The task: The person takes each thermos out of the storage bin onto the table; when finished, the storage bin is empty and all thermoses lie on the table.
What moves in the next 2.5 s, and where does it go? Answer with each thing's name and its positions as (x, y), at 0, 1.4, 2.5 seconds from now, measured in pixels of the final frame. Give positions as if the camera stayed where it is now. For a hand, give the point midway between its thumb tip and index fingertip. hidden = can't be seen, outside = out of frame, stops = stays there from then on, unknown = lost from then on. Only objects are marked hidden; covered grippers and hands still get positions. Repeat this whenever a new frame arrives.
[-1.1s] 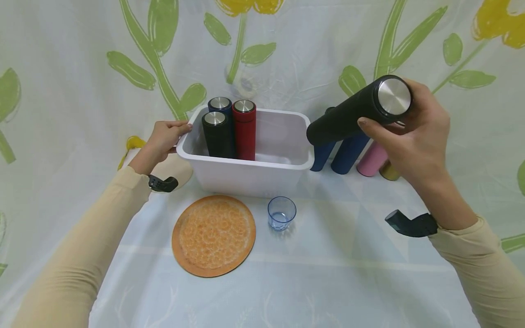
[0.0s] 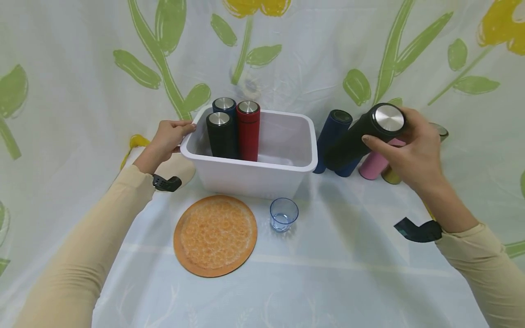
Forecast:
black thermos with silver lid: (361, 138) (334, 163) (331, 159)
right hand: (374, 126) (343, 144) (337, 141)

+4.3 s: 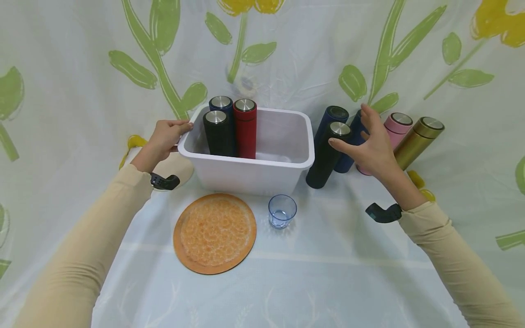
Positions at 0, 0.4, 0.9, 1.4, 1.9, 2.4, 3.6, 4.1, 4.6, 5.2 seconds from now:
right hand: (346, 121) (341, 117) (331, 113) (316, 113) (301, 110) (290, 107) (273, 101) (265, 103) (259, 104) (249, 107)

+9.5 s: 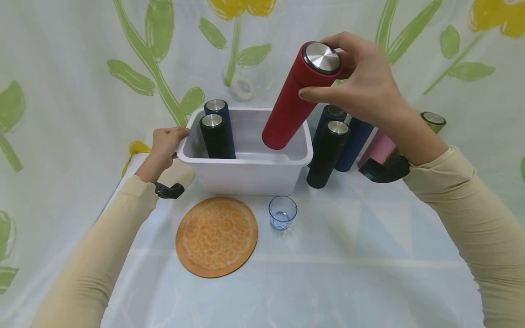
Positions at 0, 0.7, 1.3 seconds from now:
red thermos with silver lid: (299, 97) (331, 106) (359, 124)
right hand: (307, 69) (347, 84) (376, 103)

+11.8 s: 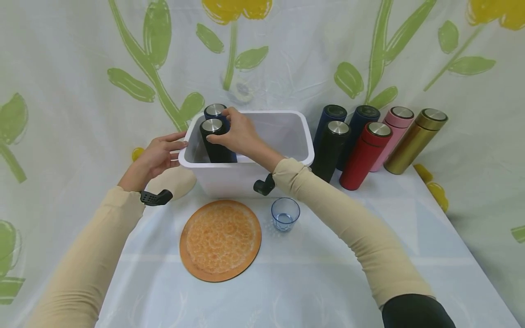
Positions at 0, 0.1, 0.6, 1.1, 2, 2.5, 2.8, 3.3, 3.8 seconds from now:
black thermos with silver lid: (217, 142) (216, 142) (216, 143) (213, 147) (223, 140) (236, 135) (248, 132) (274, 127) (296, 122)
right hand: (212, 125) (210, 125) (206, 128) (207, 143) (215, 135) (230, 127) (245, 123) (277, 124) (305, 120)

